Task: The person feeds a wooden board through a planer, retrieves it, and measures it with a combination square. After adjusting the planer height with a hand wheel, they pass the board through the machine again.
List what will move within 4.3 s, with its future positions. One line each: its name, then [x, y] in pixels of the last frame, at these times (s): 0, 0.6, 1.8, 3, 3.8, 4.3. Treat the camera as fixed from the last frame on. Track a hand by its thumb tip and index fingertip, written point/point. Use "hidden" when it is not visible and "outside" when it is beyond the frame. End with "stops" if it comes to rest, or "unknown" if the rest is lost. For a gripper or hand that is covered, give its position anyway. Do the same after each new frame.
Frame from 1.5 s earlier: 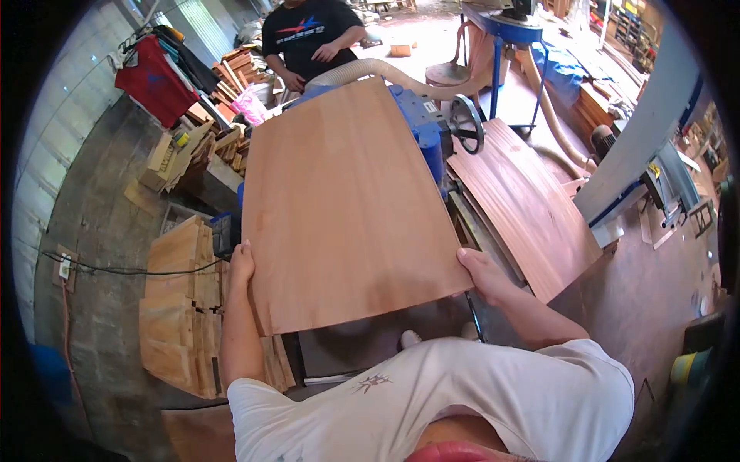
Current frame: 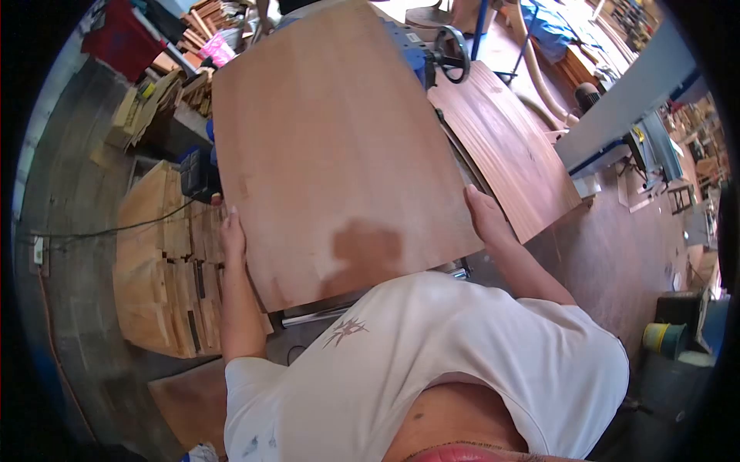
wide light-brown wooden board: [335, 150] [327, 172] [281, 435] outside [359, 347] [376, 276]
left hand: [233, 207]/[241, 210] [237, 220]/[245, 221] [243, 387]/[237, 358] outside [268, 417]/[271, 394] [281, 313]/[278, 313]
right hand: [468, 189]/[453, 196] [458, 209]/[447, 216] [524, 388]/[517, 382] [319, 441]/[300, 416] [509, 357]/[497, 350] [477, 315]/[470, 316]

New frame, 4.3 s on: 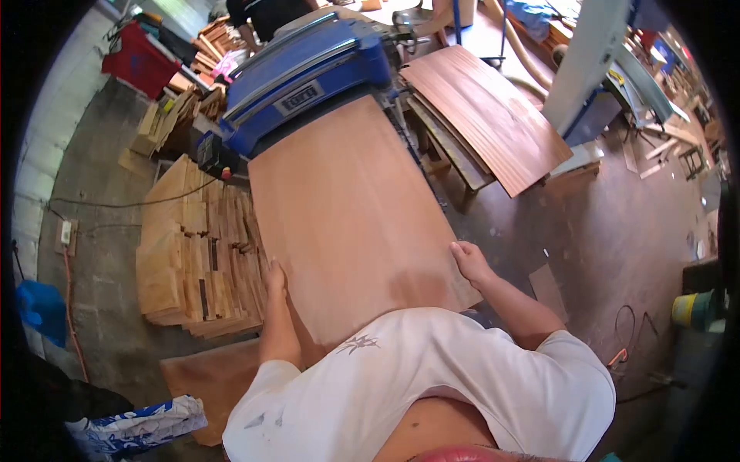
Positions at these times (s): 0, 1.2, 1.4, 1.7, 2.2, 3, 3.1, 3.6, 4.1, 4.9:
wide light-brown wooden board: [350, 214] [329, 184] [328, 184] [331, 184] [330, 182] [329, 190] [328, 188] [334, 184] [330, 180] [328, 181]
left hand: [272, 258]/[271, 264] [295, 293]/[303, 296] [295, 289]/[303, 293] [296, 288]/[303, 290] [304, 288]/[311, 297] [292, 279]/[298, 287] [294, 275]/[295, 286] [290, 271]/[295, 277] [288, 270]/[291, 275] [288, 269]/[289, 273]
right hand: [451, 245]/[447, 251] [436, 249]/[424, 229] [435, 242]/[424, 222] [437, 241]/[425, 220] [442, 237]/[432, 214] [436, 217]/[445, 229] [434, 211]/[443, 224] [433, 210]/[442, 222] [429, 207]/[438, 218] [426, 207]/[437, 218]

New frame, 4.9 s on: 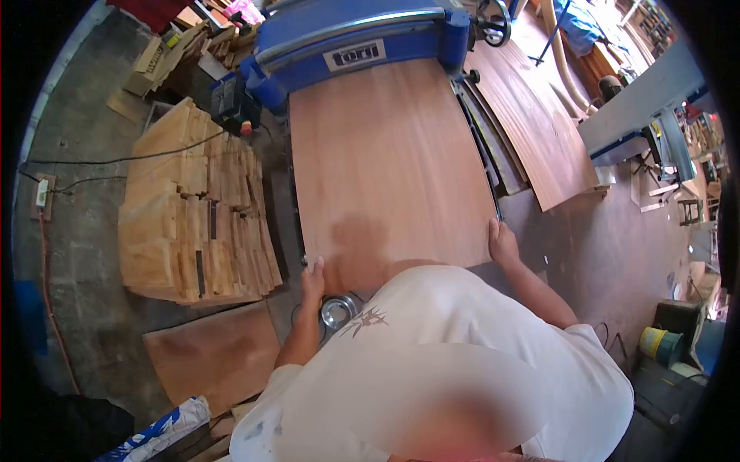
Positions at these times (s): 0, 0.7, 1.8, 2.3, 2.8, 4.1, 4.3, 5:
wide light-brown wooden board: [387, 164] [429, 179] [378, 102] [376, 109] [364, 106] [437, 80] stops
left hand: [321, 259]/[318, 261] [318, 258]/[315, 260] [330, 220]/[307, 203] [327, 202]/[305, 187] [326, 188]/[303, 173] [361, 175]/[361, 179] [287, 366]/[300, 318] outside
right hand: [492, 219]/[495, 229] [486, 263]/[487, 227] [469, 231]/[464, 185] unknown

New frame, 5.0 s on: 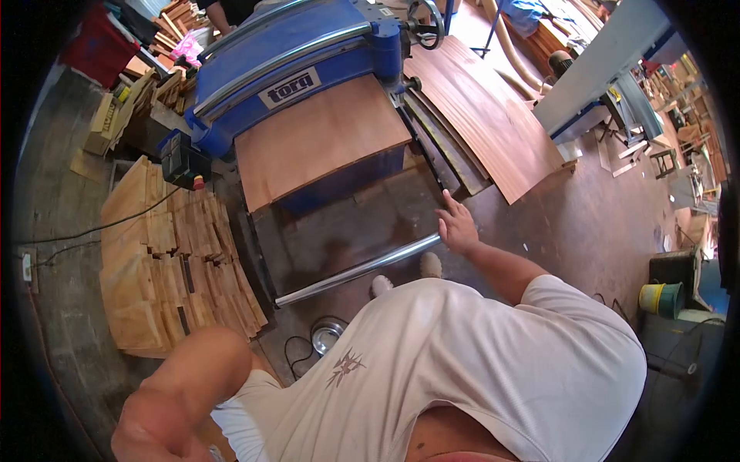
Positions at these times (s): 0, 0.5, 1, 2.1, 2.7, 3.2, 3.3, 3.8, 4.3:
left hand: outside [327, 283]/[323, 279] [320, 268]/[314, 272] [316, 262]/[310, 275] [315, 261]/[309, 276] [315, 261]/[310, 275] [315, 262]/[310, 275] [315, 263]/[310, 274] [342, 243]/[337, 249]
right hand: [442, 221]/[439, 211] [441, 222]/[440, 213] [440, 222]/[441, 214] [436, 224]/[440, 213] [436, 224]/[441, 213] [437, 224]/[441, 213] [437, 225]/[441, 213] [437, 225]/[443, 214] [458, 215]/[456, 198]

